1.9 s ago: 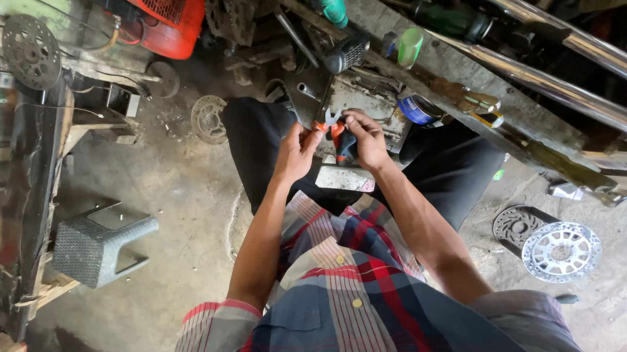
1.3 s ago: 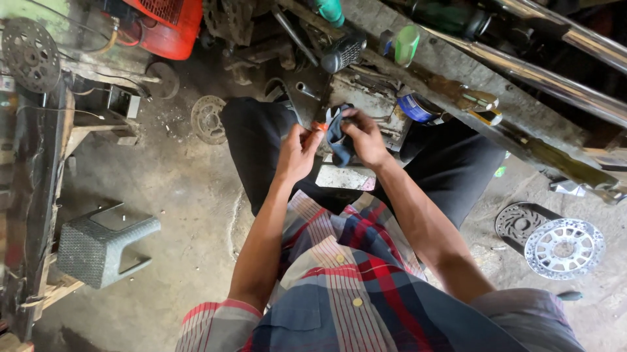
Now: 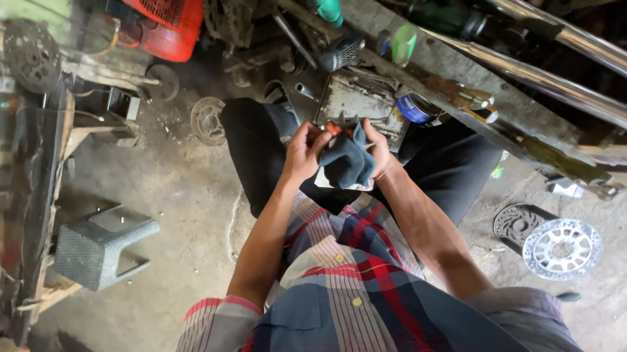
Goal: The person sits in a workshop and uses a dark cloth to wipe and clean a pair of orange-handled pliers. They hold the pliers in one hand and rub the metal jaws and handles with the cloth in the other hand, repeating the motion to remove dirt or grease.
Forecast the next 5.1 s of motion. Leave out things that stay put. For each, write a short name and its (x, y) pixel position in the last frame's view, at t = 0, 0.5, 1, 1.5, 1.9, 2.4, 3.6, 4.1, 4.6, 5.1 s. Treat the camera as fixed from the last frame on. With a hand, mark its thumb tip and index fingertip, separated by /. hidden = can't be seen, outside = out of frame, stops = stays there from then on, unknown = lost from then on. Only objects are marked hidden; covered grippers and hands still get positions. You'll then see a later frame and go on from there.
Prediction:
orange-handled pliers: (334, 128) (328, 125) (327, 117) (313, 105) (313, 122) (275, 105) (329, 141) (328, 144) (314, 133) (329, 138)
dark cloth: (347, 159) (342, 155) (339, 145) (339, 153) (345, 143) (350, 138) (342, 125) (341, 134) (333, 139) (340, 147)
left hand: (329, 134)/(324, 136) (321, 130)/(318, 133) (318, 120)/(313, 127) (298, 109)/(295, 119) (309, 132)/(316, 126) (265, 112)/(275, 107) (320, 136)/(335, 148) (321, 140)/(335, 144) (302, 130)/(318, 143) (308, 134)/(325, 145)
right hand: (367, 117)/(335, 128) (363, 118)/(330, 132) (345, 118)/(337, 127) (353, 118)/(332, 129) (341, 136)/(341, 146) (377, 111)/(357, 125) (350, 118)/(339, 123) (351, 120)/(336, 131) (334, 135)/(325, 129) (345, 127)/(334, 129)

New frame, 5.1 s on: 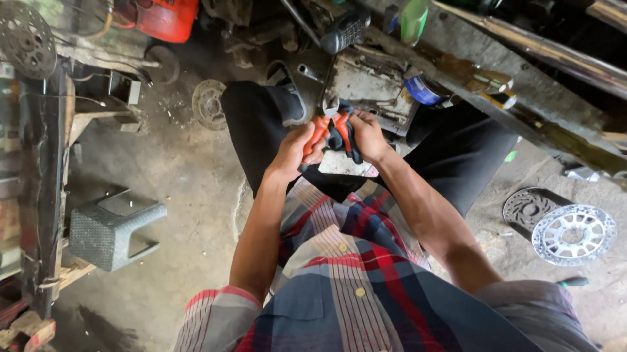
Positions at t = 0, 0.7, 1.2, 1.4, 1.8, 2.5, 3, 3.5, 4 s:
orange-handled pliers: (330, 126) (332, 126) (334, 126) (334, 127) (325, 119) (339, 119) (337, 121) (314, 105) (316, 102)
dark cloth: (342, 135) (346, 130) (347, 140) (349, 143) (344, 136) (347, 137) (349, 140) (332, 120) (337, 135)
left hand: (308, 122)/(325, 133) (309, 118)/(329, 124) (312, 118)/(324, 133) (313, 118)/(329, 132) (311, 113)/(322, 123) (319, 116)/(326, 129) (317, 118)/(326, 126) (298, 107)/(312, 109) (295, 104)/(313, 111)
right hand: (347, 114)/(335, 116) (355, 114)/(338, 118) (352, 113)/(326, 124) (350, 116)/(329, 126) (353, 119)/(338, 131) (363, 117)/(345, 118) (358, 115)/(336, 125) (328, 123)/(343, 118) (369, 102)/(348, 116)

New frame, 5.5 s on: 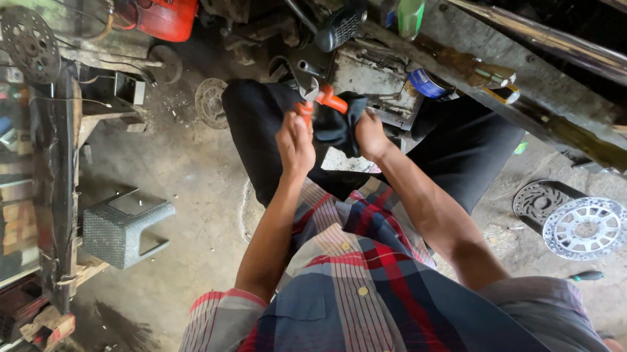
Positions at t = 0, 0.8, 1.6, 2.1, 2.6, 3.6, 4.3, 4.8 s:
orange-handled pliers: (315, 103) (303, 91) (308, 101) (320, 126) (313, 130) (315, 131) (312, 132) (322, 129)
dark cloth: (339, 123) (333, 132) (359, 106) (354, 97) (338, 110) (344, 131) (342, 128) (348, 119)
left hand: (300, 116)/(311, 111) (315, 111)/(307, 102) (319, 122)/(310, 112) (320, 130)/(323, 123) (314, 122)/(319, 127) (315, 131)/(319, 134) (315, 133)/(320, 133) (327, 130)/(329, 127)
right hand: (357, 104)/(341, 106) (345, 106)/(333, 112) (398, 76)/(376, 72) (363, 105)/(352, 113) (349, 129)/(335, 114) (341, 114)/(333, 124) (339, 115)/(330, 126) (343, 117)/(334, 117)

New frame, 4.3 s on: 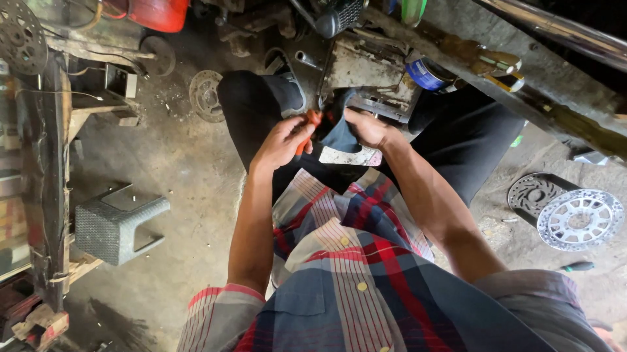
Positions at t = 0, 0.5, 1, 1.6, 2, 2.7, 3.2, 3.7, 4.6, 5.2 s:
orange-handled pliers: (310, 125) (320, 122) (320, 121) (322, 108) (325, 101) (307, 90) (293, 93) (316, 128) (330, 108) (329, 106)
dark cloth: (339, 122) (345, 113) (345, 104) (343, 118) (356, 124) (343, 109) (366, 113) (321, 95) (336, 82) (334, 79)
left hand: (313, 126)/(318, 127) (325, 123)/(326, 120) (321, 123)/(323, 126) (318, 107)/(325, 111) (327, 109)/(325, 104) (318, 110)/(321, 117) (280, 101)/(290, 118) (306, 122)/(309, 143) (327, 119)/(335, 123) (327, 118)/(330, 116)
right hand: (337, 108)/(327, 120) (341, 111)/(332, 110) (334, 116)/(334, 108) (334, 113)/(337, 119) (356, 107)/(344, 103) (336, 115)/(338, 117) (394, 87)/(376, 95) (329, 111)/(326, 105) (339, 100)/(340, 84) (334, 92)/(341, 87)

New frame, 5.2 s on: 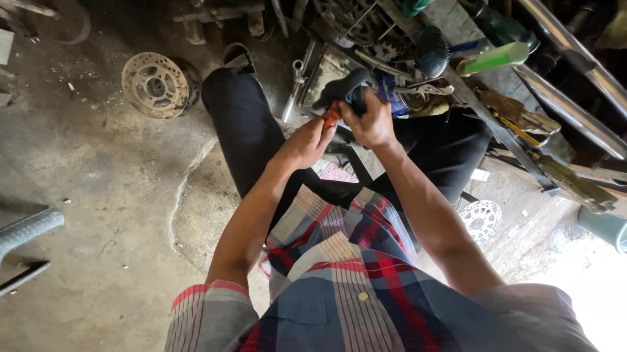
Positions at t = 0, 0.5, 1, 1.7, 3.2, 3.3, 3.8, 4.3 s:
orange-handled pliers: (331, 116) (329, 107) (325, 107) (327, 106) (322, 94) (324, 93) (318, 88) (312, 87)
dark cloth: (345, 92) (364, 91) (349, 96) (358, 95) (375, 122) (374, 118) (358, 96) (349, 96)
left hand: (331, 128)/(328, 126) (328, 126)/(329, 109) (328, 126)/(320, 122) (333, 125)/(325, 124) (327, 119)/(314, 106) (328, 119)/(316, 103) (329, 127)/(324, 115) (324, 128)/(319, 115)
right hand: (344, 104)/(351, 101) (390, 86)/(385, 77) (350, 112)/(355, 86) (354, 108)/(372, 89) (393, 106)/(377, 101) (389, 104)/(371, 104) (363, 98)/(360, 100) (352, 105)/(351, 99)

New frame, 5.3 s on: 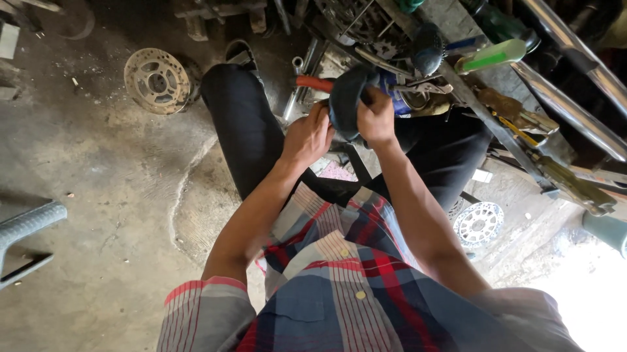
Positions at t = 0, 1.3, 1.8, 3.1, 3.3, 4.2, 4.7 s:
orange-handled pliers: (316, 85) (306, 83) (314, 93) (331, 100) (330, 100) (335, 104) (338, 101)
dark cloth: (349, 99) (338, 89) (374, 103) (356, 94) (362, 95) (366, 103) (399, 114)
left hand: (331, 126)/(325, 111) (330, 117)/(322, 109) (305, 93)/(317, 112) (333, 120)/(330, 112) (336, 124)/(327, 117) stops
right hand: (354, 93)/(352, 94) (348, 92)/(347, 90) (390, 95)/(382, 94) (352, 106)/(352, 99) (351, 106)/(354, 96) (370, 110)/(364, 99) (404, 122)/(402, 107)

